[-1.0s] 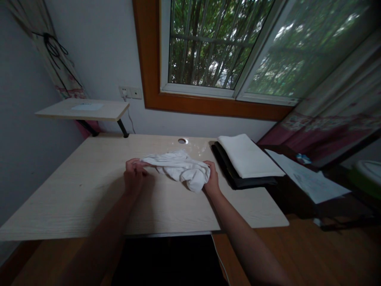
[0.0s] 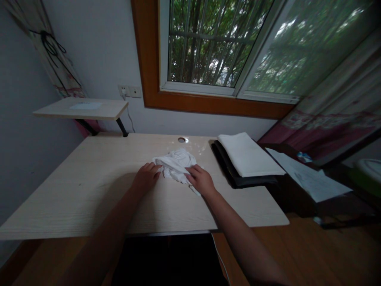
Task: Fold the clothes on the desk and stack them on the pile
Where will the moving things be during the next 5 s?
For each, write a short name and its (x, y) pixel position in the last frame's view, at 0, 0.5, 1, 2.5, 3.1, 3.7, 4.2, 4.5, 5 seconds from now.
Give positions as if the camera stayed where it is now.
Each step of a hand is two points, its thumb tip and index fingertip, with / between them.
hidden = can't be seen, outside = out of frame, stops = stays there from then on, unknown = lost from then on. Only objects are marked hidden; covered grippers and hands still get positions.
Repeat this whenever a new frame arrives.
white T-shirt: (176, 165) (187, 166) (170, 167) (172, 165) (168, 170) (173, 165) (180, 165) (179, 168) (175, 170)
left hand: (159, 173)/(162, 167) (156, 169)/(158, 170) (98, 164)/(94, 163) (132, 163)/(133, 158) (147, 169)/(146, 173) (147, 170)/(146, 163) (159, 184)/(159, 169) (154, 175)/(156, 173) (153, 173)/(153, 171)
right hand: (187, 174)/(184, 170) (214, 165)/(213, 165) (228, 165)/(228, 163) (216, 163)/(215, 162) (172, 186)/(172, 172) (195, 146)/(191, 147) (222, 137)/(212, 140) unknown

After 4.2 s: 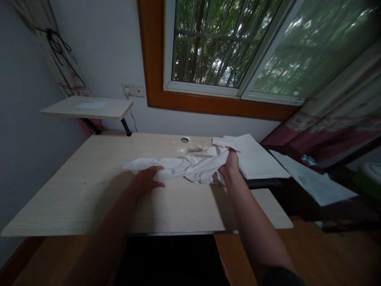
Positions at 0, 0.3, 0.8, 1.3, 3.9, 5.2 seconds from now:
white T-shirt: (185, 166) (183, 168) (179, 170) (172, 171) (174, 160) (170, 149)
left hand: (163, 184)/(162, 169) (158, 175)/(160, 173) (157, 173)/(157, 171) (154, 167)/(155, 167) (118, 144)/(113, 136) (134, 159)/(135, 159)

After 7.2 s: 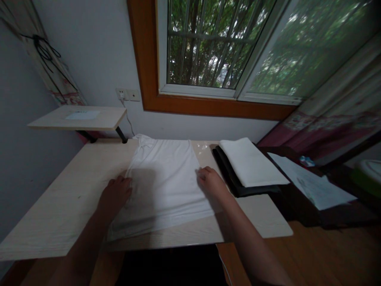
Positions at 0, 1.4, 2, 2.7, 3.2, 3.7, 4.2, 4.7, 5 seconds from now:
white T-shirt: (164, 184) (164, 199) (169, 203) (171, 208) (162, 209) (158, 209) (156, 208) (150, 206) (150, 206)
left hand: (129, 187)/(132, 180) (136, 196)/(132, 203) (151, 195)/(154, 186) (144, 189)/(145, 186) (99, 183)/(93, 186) (109, 183)/(113, 177) (128, 178)/(128, 170) (120, 174)/(119, 166) (120, 174)/(119, 166)
right hand: (202, 178)/(198, 174) (193, 186)/(199, 197) (191, 184)/(193, 191) (196, 188)/(200, 195) (195, 185)/(195, 190) (203, 179)/(200, 176) (212, 173)/(210, 170) (207, 176)/(208, 172) (210, 176)/(212, 172)

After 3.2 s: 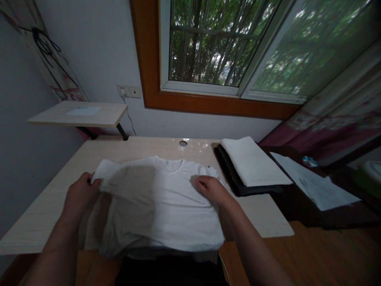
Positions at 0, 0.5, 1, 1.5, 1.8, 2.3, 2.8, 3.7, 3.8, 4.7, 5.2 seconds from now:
white T-shirt: (162, 207) (158, 207) (156, 205) (151, 203) (150, 203) (151, 203) (152, 202) (153, 202) (153, 202) (157, 201) (160, 201)
left hand: (99, 179)/(94, 183) (110, 180)/(114, 174) (129, 175)/(129, 167) (121, 171)/(120, 163) (121, 171)/(119, 163) (121, 171)/(119, 163) (121, 170)/(122, 162) (146, 167)/(146, 159) (146, 166)/(144, 158) (137, 165)/(138, 162) (140, 170)/(139, 162)
right hand: (196, 183)/(196, 188) (204, 177)/(201, 174) (214, 172)/(211, 168) (208, 175)/(210, 170) (211, 175)/(213, 171) (208, 184)/(211, 164) (213, 183)/(207, 169) (161, 163)/(162, 157) (163, 161)/(163, 155) (183, 165)/(180, 159) (192, 163)/(190, 157)

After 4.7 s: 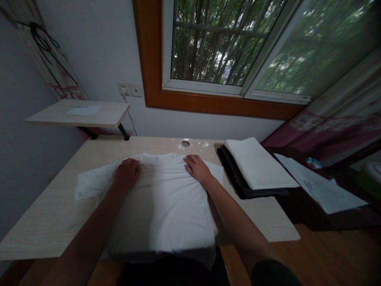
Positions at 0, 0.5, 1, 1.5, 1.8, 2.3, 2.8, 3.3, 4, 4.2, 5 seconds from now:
white T-shirt: (160, 203) (163, 203) (166, 198) (163, 197) (163, 198) (156, 198) (154, 198) (154, 198) (151, 197) stops
left hand: (139, 167)/(139, 163) (142, 171)/(140, 162) (151, 162)/(149, 154) (147, 161)/(147, 152) (145, 162)/(144, 153) (138, 163)/(140, 154) (136, 163)/(138, 154) (136, 164)/(142, 157) (195, 185)/(199, 185) (194, 186)/(197, 186) (192, 186)/(197, 186)
right hand: (186, 166)/(183, 160) (195, 165)/(193, 158) (198, 155)/(194, 150) (186, 166)/(188, 158) (197, 165)/(198, 158) (211, 166)/(209, 160) (210, 169)/(207, 168) (212, 178)/(213, 175) (213, 179)/(212, 177) (213, 179)/(212, 174) (214, 179)/(212, 177)

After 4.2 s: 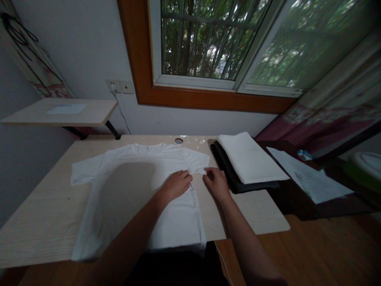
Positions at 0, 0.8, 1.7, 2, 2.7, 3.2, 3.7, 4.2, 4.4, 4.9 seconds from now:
white T-shirt: (143, 196) (143, 196) (144, 197) (147, 199) (152, 203) (151, 205) (153, 200) stops
left hand: (187, 183)/(191, 183) (186, 183)/(190, 183) (190, 190)/(197, 182) (158, 171)/(162, 166) (131, 185)/(132, 173) (132, 177)/(132, 169) (134, 162)/(132, 154) (136, 162)/(137, 154) (137, 161)/(137, 153) (136, 161)/(134, 151)
right hand: (206, 175)/(206, 170) (208, 175)/(205, 173) (207, 176)/(205, 174) (210, 175)/(207, 171) (181, 179)/(181, 168) (180, 172)/(181, 164) (173, 160)/(176, 152) (168, 161)/(166, 152) (169, 159)/(167, 151) (177, 161)/(178, 151)

